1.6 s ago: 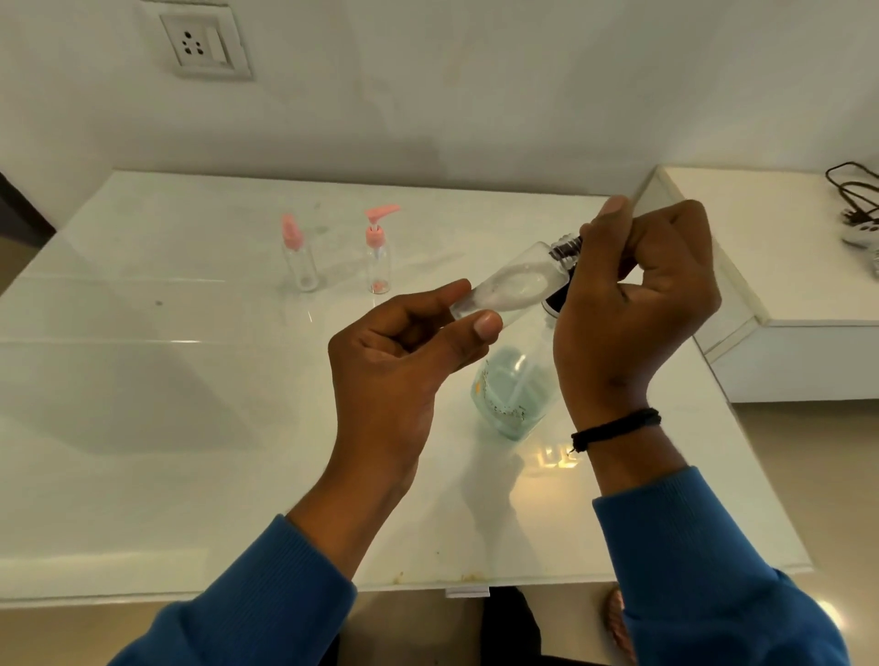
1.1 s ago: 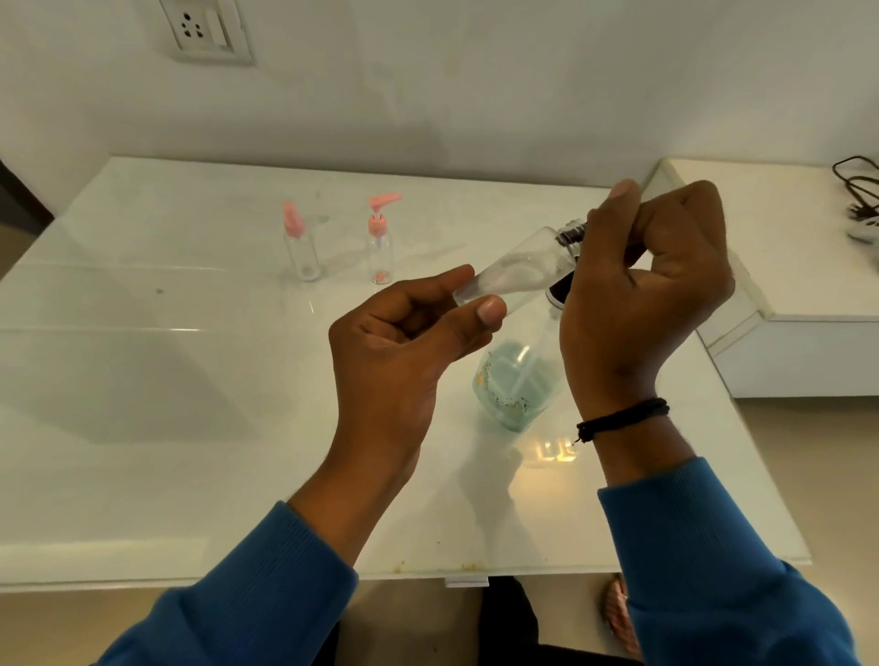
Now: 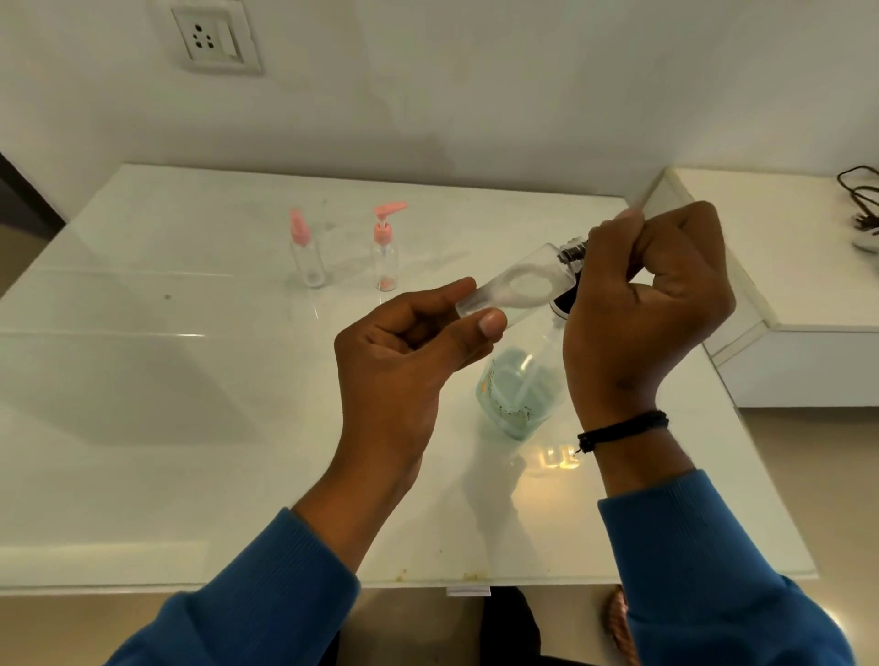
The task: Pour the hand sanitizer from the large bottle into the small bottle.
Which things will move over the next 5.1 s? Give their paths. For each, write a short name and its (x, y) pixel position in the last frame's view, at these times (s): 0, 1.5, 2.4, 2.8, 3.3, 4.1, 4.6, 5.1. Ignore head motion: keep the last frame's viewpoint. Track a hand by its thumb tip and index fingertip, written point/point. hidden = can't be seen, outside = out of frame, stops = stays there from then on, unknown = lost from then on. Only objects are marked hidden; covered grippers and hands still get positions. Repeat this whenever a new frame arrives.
right hand: (635, 226)/(611, 288) (639, 216)/(610, 273) stops

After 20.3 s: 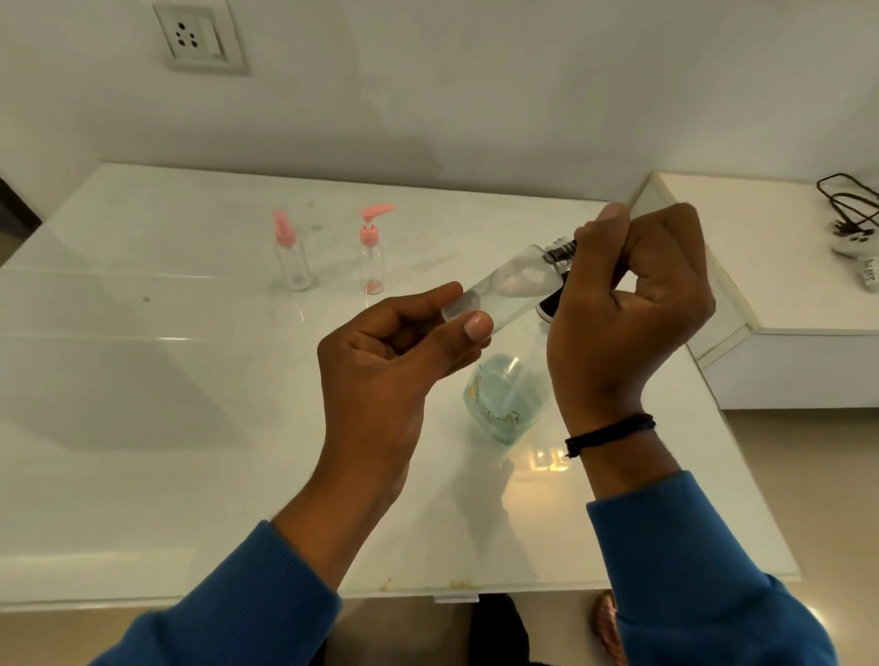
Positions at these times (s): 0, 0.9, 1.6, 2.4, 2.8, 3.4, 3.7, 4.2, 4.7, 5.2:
left hand: (475, 328)/(458, 290) (476, 326)/(458, 290) (476, 325)/(458, 289) (471, 322)/(457, 289) (469, 317)/(461, 290) (465, 314)/(460, 290) (465, 314)/(461, 290) (464, 314)/(459, 290) (453, 314)/(461, 293) (450, 318)/(469, 298)

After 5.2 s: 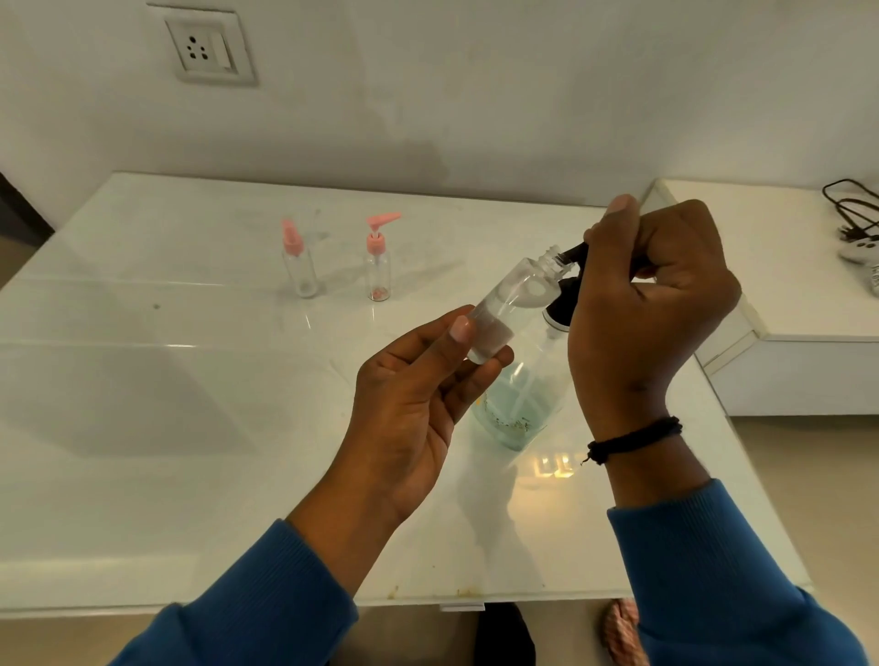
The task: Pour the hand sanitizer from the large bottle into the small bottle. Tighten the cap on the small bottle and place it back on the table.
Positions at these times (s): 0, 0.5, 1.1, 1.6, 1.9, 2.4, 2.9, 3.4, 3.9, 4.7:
small clear bottle: (512, 305) (495, 304) (441, 276) (386, 279) (365, 300) (349, 308) (369, 318) (345, 295) (173, 7) hidden
white spray cap with tube: hidden hidden hidden hidden (345, 445) (345, 445) (354, 411) (362, 379) (333, 61) hidden
left hand: (459, 327)/(478, 307) (444, 328)/(473, 313) (410, 311)/(429, 280) (421, 302)/(390, 270) (394, 303)/(372, 260) (376, 319)/(354, 273) (397, 333)/(371, 282) (377, 303)/(351, 252) (246, 18)/outside unknown
right hand: (635, 209)/(602, 267) (567, 194)/(566, 242) (461, 213)/(469, 200) (401, 231)/(404, 204) (373, 273)/(373, 254) (384, 380)/(358, 367) (370, 431)/(340, 411) (364, 376)/(371, 375) (376, 157)/(368, 25) unknown

